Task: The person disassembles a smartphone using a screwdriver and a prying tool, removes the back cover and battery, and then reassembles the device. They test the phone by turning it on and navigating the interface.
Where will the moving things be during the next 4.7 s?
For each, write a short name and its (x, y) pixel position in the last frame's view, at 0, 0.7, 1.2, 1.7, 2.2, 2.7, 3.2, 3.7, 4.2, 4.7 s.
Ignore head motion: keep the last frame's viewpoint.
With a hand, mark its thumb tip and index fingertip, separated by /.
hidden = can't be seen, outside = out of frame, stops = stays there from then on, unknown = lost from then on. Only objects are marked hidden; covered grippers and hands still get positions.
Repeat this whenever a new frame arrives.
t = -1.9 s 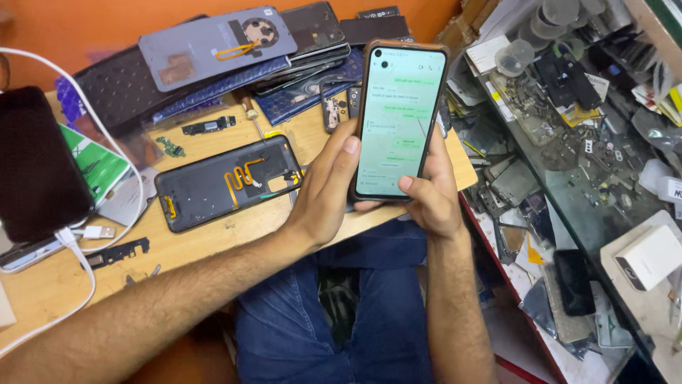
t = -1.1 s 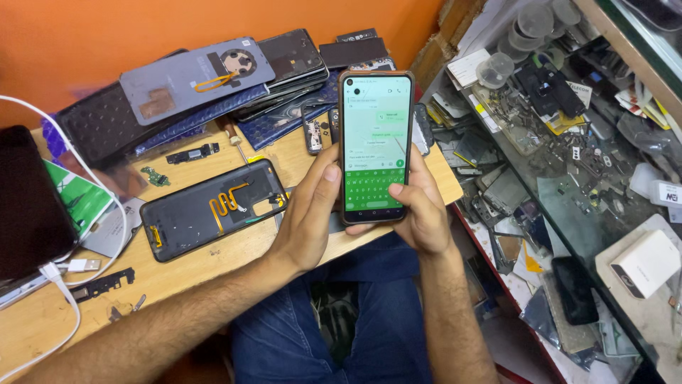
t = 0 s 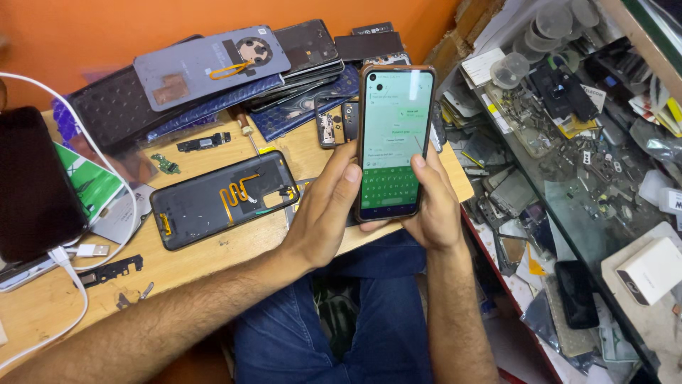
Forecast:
smartphone in brown case: (394, 143) (384, 141) (385, 141) (372, 137) (370, 149) (356, 159) (355, 160) (370, 149) (385, 141) (385, 140)
left hand: (351, 167)/(372, 140) (336, 156)/(362, 134) (334, 151)/(363, 133) (330, 144)/(359, 132) (346, 156)/(364, 142) (327, 140)/(361, 164) (323, 138)/(362, 160) (337, 154)/(360, 143) (358, 191)/(362, 127) (363, 190)/(360, 123)
right hand: (418, 157)/(397, 120) (384, 211)/(396, 125) (395, 201)/(392, 122) (372, 199)/(389, 112) (385, 202)/(383, 128) (377, 211)/(375, 140) (379, 215)/(377, 139) (390, 205)/(382, 132) (390, 190)/(397, 123) (391, 188)/(395, 125)

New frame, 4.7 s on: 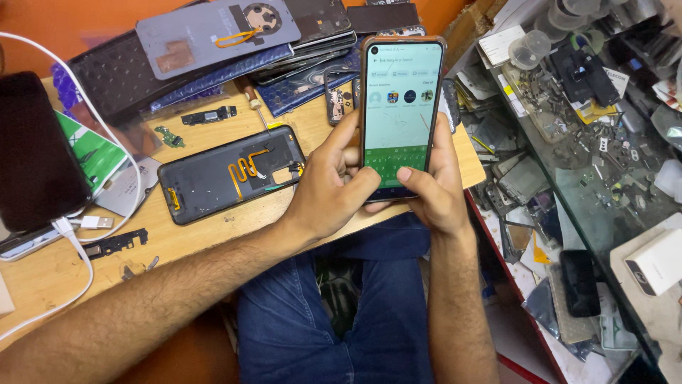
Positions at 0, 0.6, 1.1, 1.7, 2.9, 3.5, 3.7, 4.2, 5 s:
smartphone in brown case: (400, 118) (398, 120) (388, 127) (384, 132) (401, 124) stops
left hand: (375, 170)/(374, 99) (368, 171)/(373, 103) (362, 137)/(383, 124) (352, 128)/(377, 134) (354, 132)/(382, 114) stops
right hand: (404, 168)/(410, 104) (404, 177)/(409, 106) (400, 183)/(402, 108) (399, 186)/(397, 112) (399, 168)/(410, 103) (403, 159)/(409, 105) (397, 179)/(410, 103) (400, 165)/(410, 103) (402, 165)/(410, 104)

